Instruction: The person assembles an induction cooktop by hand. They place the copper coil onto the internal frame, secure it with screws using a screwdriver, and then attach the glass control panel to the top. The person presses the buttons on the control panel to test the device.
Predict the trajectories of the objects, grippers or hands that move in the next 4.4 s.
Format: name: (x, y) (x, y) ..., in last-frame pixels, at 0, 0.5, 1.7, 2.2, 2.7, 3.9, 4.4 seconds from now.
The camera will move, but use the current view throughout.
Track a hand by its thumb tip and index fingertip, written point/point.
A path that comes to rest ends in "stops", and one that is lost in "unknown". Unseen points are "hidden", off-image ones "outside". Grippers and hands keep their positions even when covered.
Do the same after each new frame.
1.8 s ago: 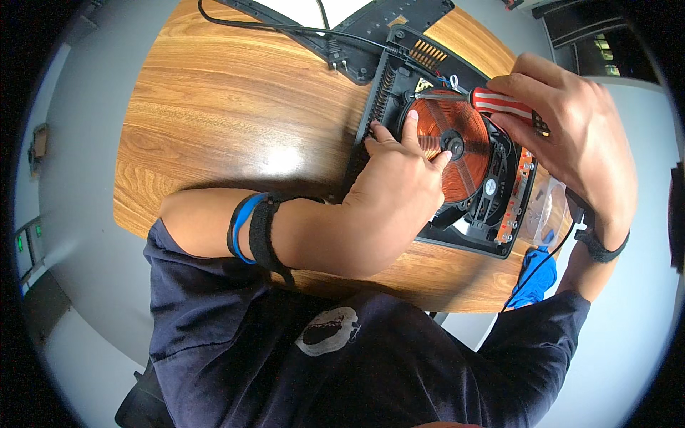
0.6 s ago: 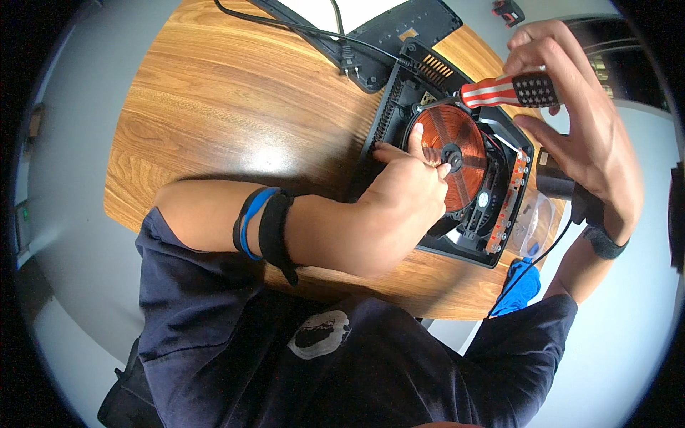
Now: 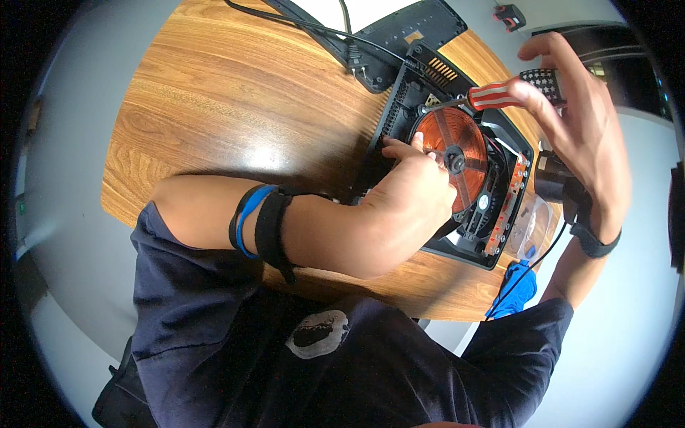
screwdriver with stars-and-stripes handle: (489, 96) (489, 100) (494, 99) (490, 99) (489, 97) (509, 172) (508, 177)
left hand: (403, 193)/(410, 165) (403, 197)/(405, 176) (404, 198)/(404, 183) (404, 197)/(402, 184) (396, 205)/(407, 185) (369, 183)/(478, 152) (366, 169)/(480, 158)
right hand: (511, 96)/(529, 63) (506, 111)/(519, 69) (517, 118)/(516, 77) (523, 115)/(522, 70) (522, 112)/(525, 65) (509, 198)/(520, 174) (509, 205)/(519, 180)

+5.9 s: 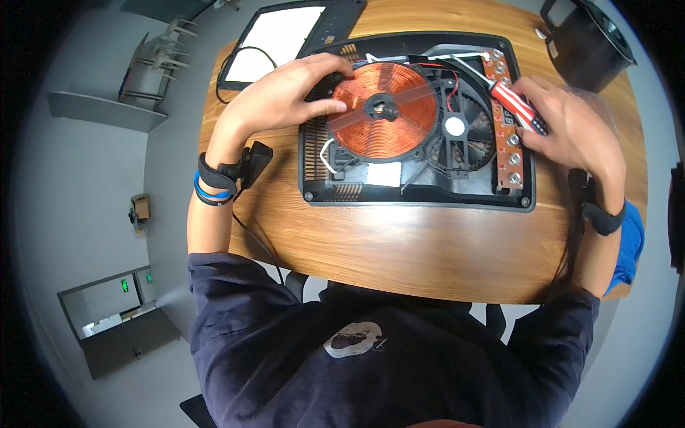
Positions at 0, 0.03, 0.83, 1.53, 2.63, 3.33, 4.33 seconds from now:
screwdriver with stars-and-stripes handle: (504, 95) (504, 96) (511, 101) (511, 102) (509, 100) (511, 60) (338, 56)
left hand: (341, 108)/(351, 70) (336, 104)/(344, 73) (327, 92)/(327, 85) (380, 118)/(393, 102) (372, 109)/(378, 99) (354, 163)/(348, 104) (354, 160)/(357, 144)
right hand: (527, 132)/(520, 90) (527, 132)/(519, 90) (536, 137)/(526, 99) (538, 138)/(526, 99) (534, 133)/(522, 97) (547, 78)/(531, 48) (377, 42)/(328, 32)

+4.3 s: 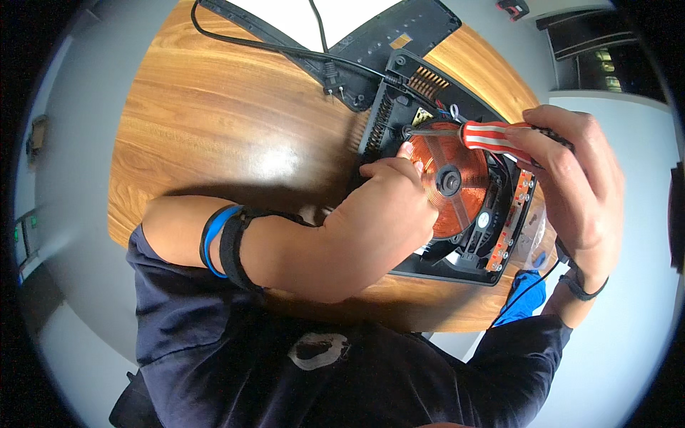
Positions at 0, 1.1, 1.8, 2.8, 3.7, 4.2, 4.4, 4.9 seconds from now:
screwdriver with stars-and-stripes handle: (482, 136) (460, 109) (468, 101) (462, 110) (469, 112) (461, 101) (468, 104) (471, 112)
left hand: (381, 208)/(386, 189) (382, 211)/(372, 205) stops
right hand: (525, 166)/(519, 131) (499, 120)/(483, 88) (516, 105)/(495, 72) (506, 133)/(489, 64) (518, 125)/(503, 76) (513, 107)/(493, 55) (514, 107)/(500, 58) (493, 130)/(510, 77)

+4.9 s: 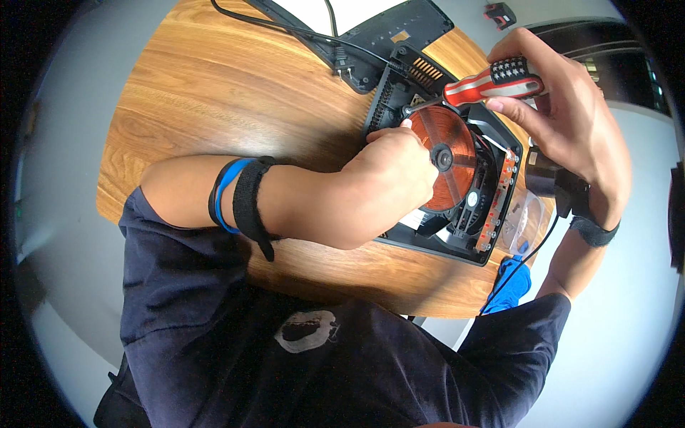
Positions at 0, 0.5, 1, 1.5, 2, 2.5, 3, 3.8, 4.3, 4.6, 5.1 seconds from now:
screwdriver with stars-and-stripes handle: (466, 91) (457, 98) (468, 104) (505, 89) (540, 191) (532, 188) (520, 193) (500, 197) (502, 212) stops
left hand: (383, 187)/(374, 180) (383, 182)/(383, 167) (377, 183)/(371, 177) (371, 175)/(379, 159) (370, 170)/(410, 121) (361, 173)/(454, 131) (375, 196)/(464, 158) (378, 194)/(469, 164) (380, 249)/(438, 204) (375, 244)/(435, 203) (371, 232)/(436, 196)
right hand: (484, 105)/(498, 65) (492, 98)/(483, 76) (488, 109)/(495, 91) (518, 107)/(533, 87) (538, 196)/(545, 193) (528, 191)/(530, 194) (514, 192)/(518, 194) (482, 204)/(494, 197) (511, 225)/(521, 221) (496, 228)/(508, 220) (505, 232)/(511, 225)

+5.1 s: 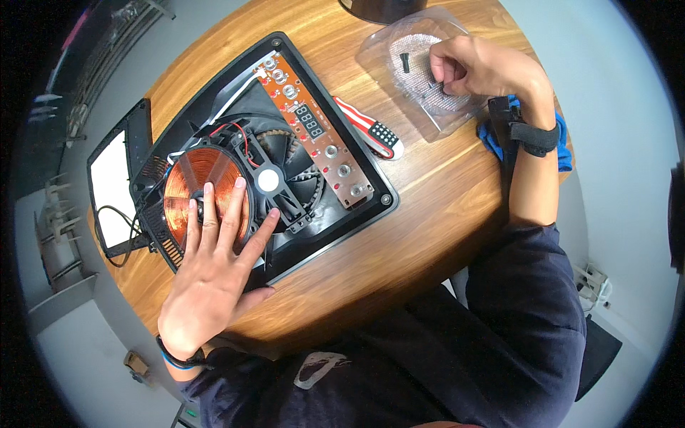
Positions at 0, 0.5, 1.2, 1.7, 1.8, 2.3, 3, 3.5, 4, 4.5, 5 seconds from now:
right hand: (449, 89)/(444, 74) (454, 97)/(451, 77) (439, 125)/(426, 107) (463, 122)/(458, 96) (459, 123)/(454, 99) (452, 93)/(448, 80) (453, 91)/(446, 71) (411, 99)/(401, 86) (417, 84)/(421, 79) (430, 91)/(424, 82) (431, 86)/(425, 79)

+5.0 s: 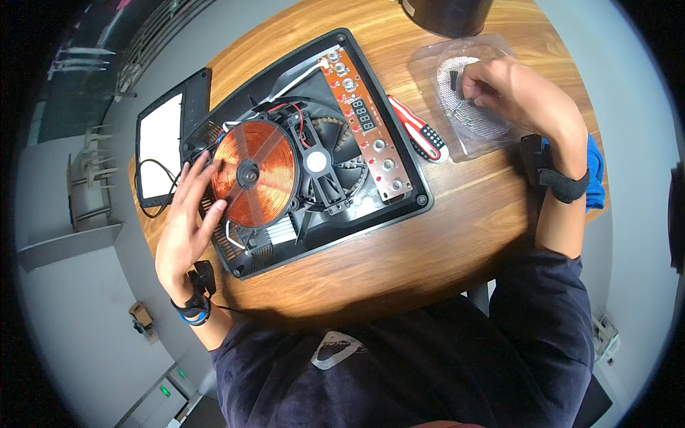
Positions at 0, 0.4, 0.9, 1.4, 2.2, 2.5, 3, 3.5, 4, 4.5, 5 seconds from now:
black power cord with plug: (138, 202) (138, 202) (138, 202) (128, 192) (131, 195) (137, 184) (160, 193) (159, 217) (149, 219) (133, 236) (133, 236)
black and white cooktop top panel: (170, 138) (170, 138) (170, 138) (170, 138) (170, 138) (170, 138) (170, 138) (170, 138) (170, 138) (163, 152) (157, 167)
left hand: (218, 201)/(216, 163) (209, 197)/(199, 161) (174, 179)/(162, 153) (181, 186)/(177, 184) (168, 167)/(163, 156) (179, 153)/(157, 145) (163, 169)/(154, 171) (153, 197)/(149, 200) (149, 198)/(147, 196) (135, 196)/(132, 185) (145, 202)/(139, 191)
right hand: (482, 97)/(476, 88) (479, 108)/(471, 95) (469, 88)/(471, 79) (448, 119)/(446, 106) (413, 131)/(418, 112) (406, 128)/(412, 112) (410, 129)/(417, 114) (404, 129)/(418, 117) (401, 130)/(417, 119) (409, 137)/(420, 125) (418, 131)/(431, 118)

